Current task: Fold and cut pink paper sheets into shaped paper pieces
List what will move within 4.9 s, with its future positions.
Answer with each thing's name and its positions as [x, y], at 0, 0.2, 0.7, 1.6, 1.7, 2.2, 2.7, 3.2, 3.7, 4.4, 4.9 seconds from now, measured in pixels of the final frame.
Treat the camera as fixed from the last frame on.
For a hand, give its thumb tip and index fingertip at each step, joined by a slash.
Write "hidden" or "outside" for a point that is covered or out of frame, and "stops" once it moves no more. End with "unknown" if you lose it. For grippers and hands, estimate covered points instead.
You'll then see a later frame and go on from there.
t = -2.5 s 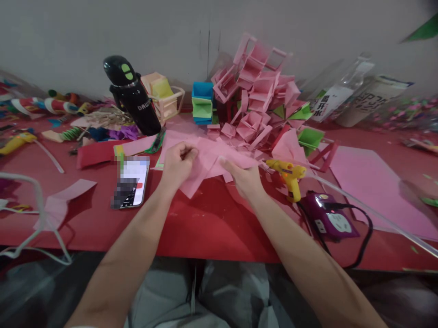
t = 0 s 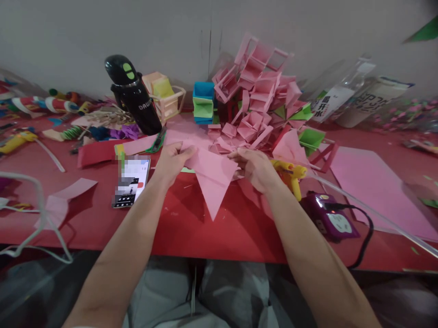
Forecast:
pointed pink paper sheet: [213, 176] [220, 199] [207, 184] [211, 171] [213, 171] [217, 170] [213, 165] [206, 177] [198, 197] stops
right hand: [235, 153]/[231, 159] [224, 168]/[223, 172] [225, 175]/[230, 180] [219, 173]/[219, 149] [221, 169]/[221, 148] [225, 165]/[224, 148] [228, 169]/[227, 144] [221, 179]/[218, 160] [211, 173]/[213, 168] [218, 173]/[217, 173] [220, 177]/[218, 174]

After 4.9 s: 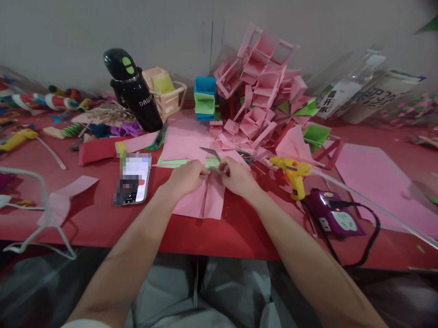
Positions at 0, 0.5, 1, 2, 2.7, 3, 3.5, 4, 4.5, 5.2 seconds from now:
pointed pink paper sheet: [200, 196] [199, 193] [200, 190] [200, 180] [200, 179] [201, 179] [199, 181] [194, 181] [191, 187] [203, 166]
pink paper strip: hidden hidden hidden hidden hidden hidden [221, 172] [218, 155] [219, 102] [219, 128]
green-handled scissors: [229, 154] [229, 154] [229, 154] [229, 154] [229, 154] [229, 154] [229, 154] [229, 154] [229, 154] [241, 154]
left hand: [206, 174]/[209, 181] [205, 169]/[208, 168] [206, 170]/[205, 178] [203, 170]/[204, 169] [204, 171]/[202, 171] [203, 176]/[201, 175] [204, 177]/[201, 175] [196, 176]/[192, 167] [194, 177]/[191, 176] [199, 151]/[198, 154]
right hand: [222, 174]/[220, 171] [221, 172]/[225, 162] [223, 169]/[228, 164] [222, 171]/[228, 170] [216, 178]/[229, 175] [218, 180]/[229, 175] [226, 182]/[233, 178] [228, 164]/[224, 164] [217, 144]/[208, 128] [244, 158]/[235, 152]

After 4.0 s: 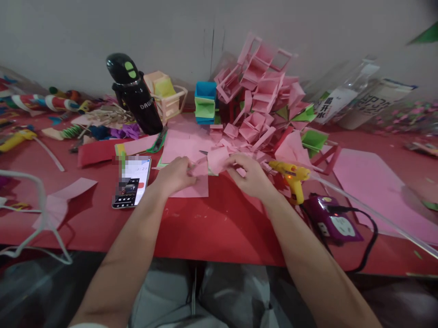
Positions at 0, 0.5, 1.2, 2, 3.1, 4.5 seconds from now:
pointed pink paper sheet: [194, 184] [191, 191] [203, 170] [207, 191] [200, 162] [191, 131]
pink paper strip: [218, 160] [219, 109] [221, 132] stops
green-handled scissors: [229, 156] [229, 156] [241, 158] [237, 163] [257, 154] [240, 166]
left hand: [196, 179]/[192, 170] [194, 181]/[191, 180] [199, 155]/[198, 158] [214, 176]/[217, 180] [197, 149]/[196, 153] [180, 138]/[180, 143]
right hand: [228, 169]/[224, 169] [217, 148]/[208, 133] [243, 162]/[234, 156] [240, 171]/[233, 162] [253, 168]/[253, 162] [231, 169]/[242, 183]

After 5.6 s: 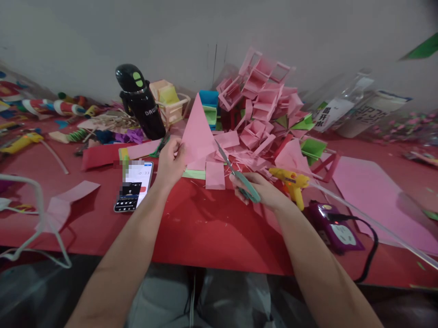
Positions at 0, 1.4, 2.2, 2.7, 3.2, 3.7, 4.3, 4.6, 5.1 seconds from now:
pointed pink paper sheet: [198, 138] [194, 133] [196, 134] [196, 133] [192, 132] [203, 135] [207, 138] stops
left hand: [186, 146]/[185, 150] [184, 143]/[182, 149] [185, 144]/[184, 148] [185, 144]/[184, 148] [181, 142]/[181, 146] [191, 145]/[189, 150] [196, 147]/[194, 152] stops

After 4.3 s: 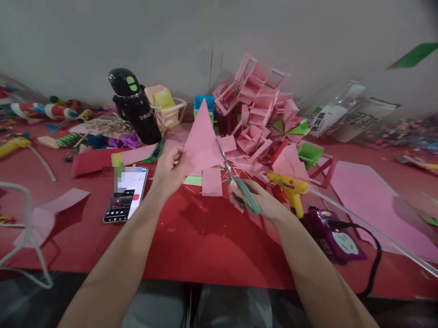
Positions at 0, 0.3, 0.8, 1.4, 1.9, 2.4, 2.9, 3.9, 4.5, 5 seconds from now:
pointed pink paper sheet: [203, 143] [203, 143] [202, 144] [203, 145] [204, 147] [208, 151] [207, 151] [213, 157] [214, 158] [211, 161]
left hand: [191, 153]/[190, 158] [192, 153]/[191, 158] [192, 153]/[191, 157] [193, 154]/[192, 158] [193, 155]/[193, 158] [197, 158]/[198, 160] [197, 157]/[199, 159] [203, 161]/[204, 163] stops

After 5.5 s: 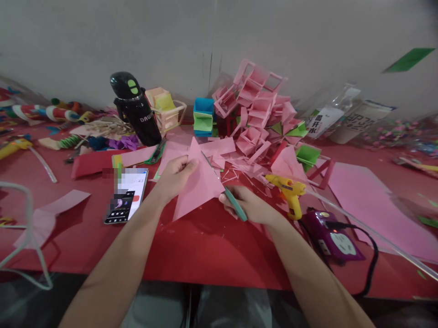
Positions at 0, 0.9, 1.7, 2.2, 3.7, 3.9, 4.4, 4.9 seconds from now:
pointed pink paper sheet: [196, 182] [194, 181] [196, 183] [199, 187] [198, 189] [198, 189] [200, 194] [200, 194]
left hand: [199, 160]/[190, 172] [201, 162]/[196, 173] [203, 163]/[194, 175] [206, 167]/[192, 178] [209, 170]/[196, 181] stops

